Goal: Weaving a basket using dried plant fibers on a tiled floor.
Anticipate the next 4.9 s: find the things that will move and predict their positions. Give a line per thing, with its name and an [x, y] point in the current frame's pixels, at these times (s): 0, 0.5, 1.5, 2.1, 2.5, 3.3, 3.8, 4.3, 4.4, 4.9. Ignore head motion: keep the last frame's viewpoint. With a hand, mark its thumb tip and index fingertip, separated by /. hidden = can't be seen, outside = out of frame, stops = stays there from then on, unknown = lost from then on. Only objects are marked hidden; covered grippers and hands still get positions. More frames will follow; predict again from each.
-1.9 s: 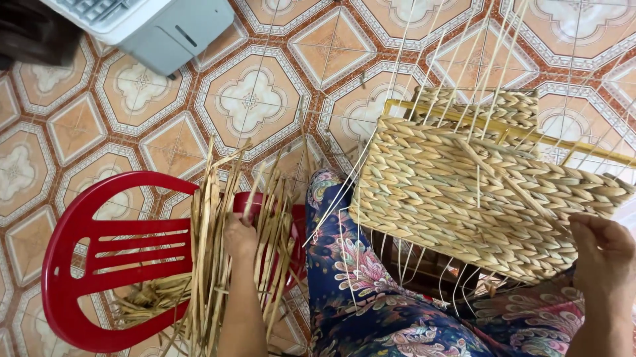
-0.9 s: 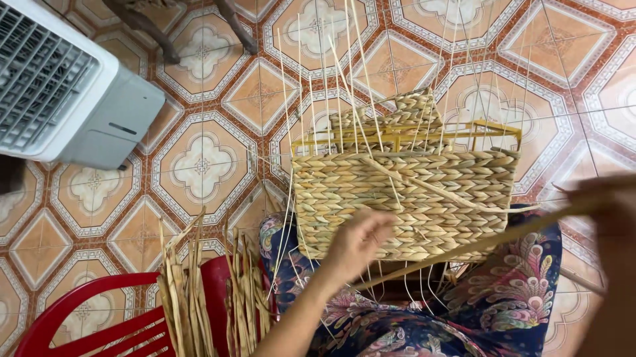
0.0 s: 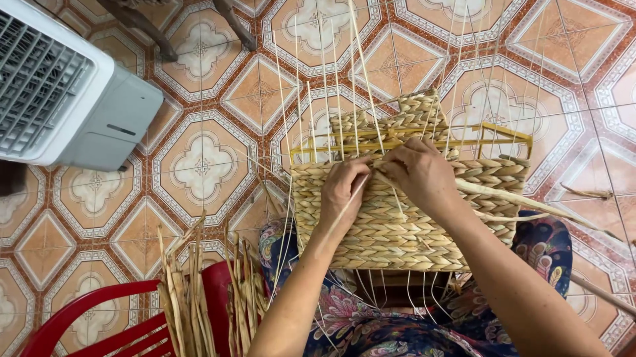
dried fiber strand: [502, 195] [479, 191] [495, 193] [445, 215] [457, 230] [457, 197] [477, 121] [415, 107] [395, 95] [377, 106]
left hand: [368, 174]/[364, 169] [367, 160]/[364, 156] [377, 166]/[375, 164] [384, 163]/[383, 162] [397, 163]/[396, 160] [382, 156]/[381, 145] [397, 168]/[392, 163] [396, 178]/[390, 176] [395, 179]/[387, 177] [393, 160]/[388, 159]
right hand: [387, 164]/[390, 156] [378, 168]/[386, 162] [391, 147]/[389, 123] [428, 153]/[417, 134] [426, 162]/[429, 149] [417, 185]/[418, 170] [424, 182]/[429, 169] [401, 164]/[407, 157] [397, 164]/[401, 160] [411, 156]/[409, 148]

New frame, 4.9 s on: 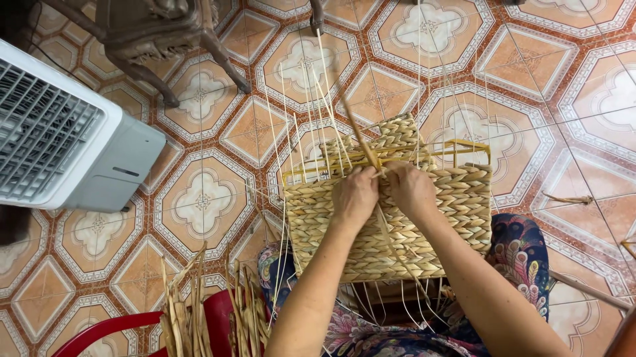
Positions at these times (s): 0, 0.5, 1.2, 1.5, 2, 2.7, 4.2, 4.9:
dried fiber strand: [355, 127] [319, 150] [310, 160] [321, 166] [321, 163] [439, 180] [501, 191] [484, 145]
left hand: [374, 175]/[370, 174] [373, 178]/[368, 166] [367, 174]/[360, 169] [369, 175]/[361, 168] [350, 173]/[344, 165] [287, 198]/[291, 200] [382, 187]/[390, 180] [384, 173]/[382, 170]
right hand: [390, 170]/[387, 163] [386, 169]/[390, 166] [401, 165]/[401, 159] [395, 162]/[395, 160] [401, 164]/[402, 166] [470, 170]/[465, 174] [429, 186]/[426, 179] [406, 172]/[401, 168]

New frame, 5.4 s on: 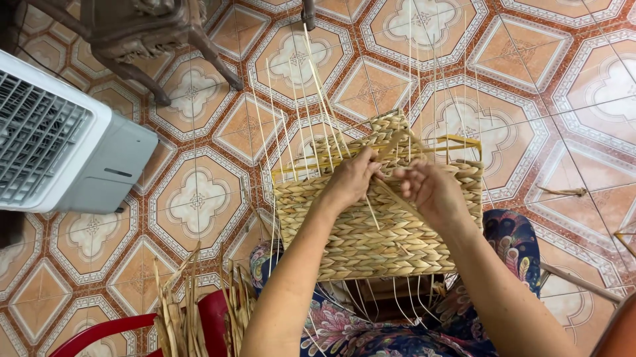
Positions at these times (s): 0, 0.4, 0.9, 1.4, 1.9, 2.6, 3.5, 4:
dried fiber strand: [417, 144] [439, 176] [444, 182] [478, 95] [484, 178] [491, 185] [492, 177] [457, 173]
left hand: [376, 165]/[375, 163] [385, 169]/[390, 167] [389, 175]/[388, 168] [384, 174]/[386, 170] [391, 174]/[396, 172] [400, 177]/[397, 162] [405, 170]/[402, 171] [389, 154]/[391, 153]
right hand: [425, 160]/[413, 165] [416, 172]/[424, 163] [417, 190]/[420, 181] [397, 168]/[401, 163] [433, 173]/[438, 157] [428, 197]/[431, 185] [417, 173]/[421, 167] [446, 181]/[460, 182]

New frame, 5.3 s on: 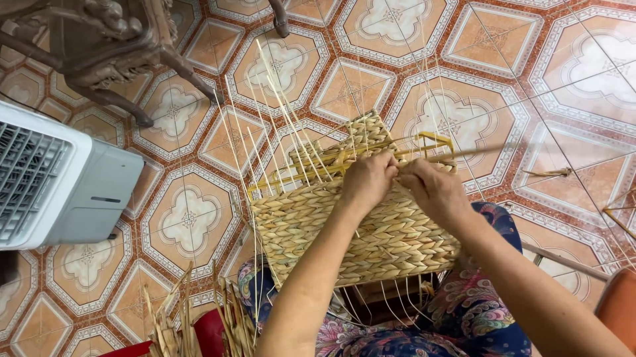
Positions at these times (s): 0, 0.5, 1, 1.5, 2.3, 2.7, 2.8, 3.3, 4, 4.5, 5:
woven basket with yellow frame: [356, 216] [354, 213] [357, 214] [354, 215] [357, 214] [358, 214] [360, 215] [367, 217] [368, 215] [377, 207] [385, 201]
dried fiber strand: [462, 153] [449, 169] [487, 169] [445, 123] [442, 165] [434, 160] [436, 162] [436, 162] [441, 161] [444, 156] [444, 156]
left hand: [396, 166]/[393, 170] [396, 159]/[399, 157] [402, 167]/[406, 163] [401, 159]/[400, 158] [327, 172]/[329, 160] [264, 238]/[271, 234] [264, 242]/[269, 236] [269, 251]/[279, 247] [229, 271]/[218, 261] [207, 327]/[207, 322] [221, 287]/[213, 283]
right hand: [404, 177]/[407, 178] [434, 171]/[446, 162] [434, 178]/[424, 178] [420, 161]/[426, 161] [446, 167]/[457, 166] [446, 164]/[457, 162] [448, 163]/[458, 161] [449, 164]/[458, 163] [473, 173]/[469, 165] unknown

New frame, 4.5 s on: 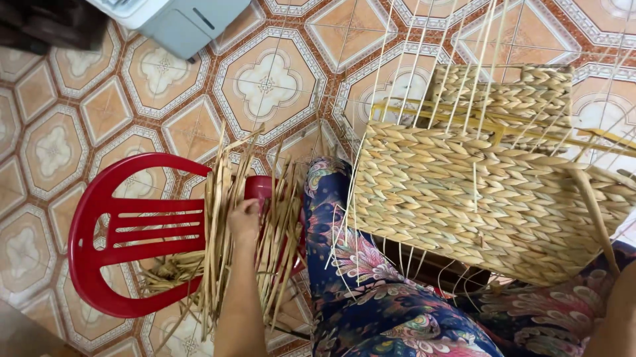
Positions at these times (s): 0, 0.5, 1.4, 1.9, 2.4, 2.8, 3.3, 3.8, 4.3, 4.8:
woven basket with yellow frame: [483, 193] [487, 192] [473, 189] [473, 189] [467, 191] [467, 187] [463, 188] [471, 190] stops
dried fiber strand: [608, 176] [608, 176] [608, 176] [608, 176] [584, 189] [616, 201] [635, 194] outside outside outside
dried fiber strand: hidden hidden [147, 164] outside outside outside outside outside outside outside
left hand: [256, 205]/[257, 200] [282, 178]/[277, 171] [172, 168]/[176, 162] [607, 261]/[601, 248] [583, 175]/[581, 164] [565, 179]/[570, 173] [563, 174]/[564, 167] [592, 171]/[598, 165] [582, 173]/[585, 166] [592, 175]/[597, 170]

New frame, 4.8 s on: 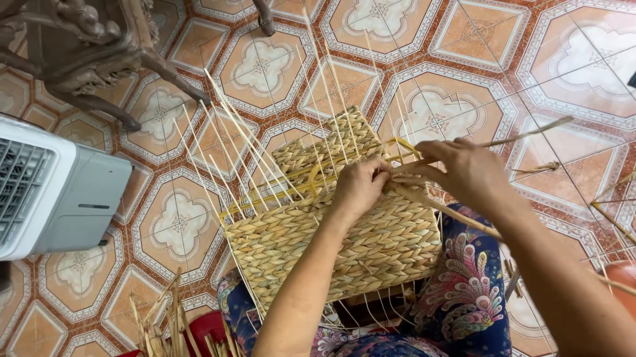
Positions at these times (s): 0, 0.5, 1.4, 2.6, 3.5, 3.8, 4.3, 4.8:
dried fiber strand: [482, 146] [468, 166] [399, 143] [440, 157] [405, 146] [423, 116] [398, 144] [404, 155]
dried fiber strand: [477, 225] [478, 229] [506, 114] [480, 171] [448, 199] [445, 197] [445, 201] [450, 202]
left hand: [388, 174]/[390, 168] [375, 171]/[375, 161] [390, 171]/[391, 167] [402, 162]/[403, 160] [411, 181]/[406, 162] [409, 183]/[405, 163] [413, 172]/[407, 168] [405, 171]/[401, 162]
right hand: [415, 170]/[419, 151] [426, 178]/[441, 165] [410, 160]/[411, 158] [434, 205]/[436, 192] [420, 150]/[410, 139] [422, 149]/[421, 149] [426, 156]/[421, 155] [430, 151]/[423, 150]

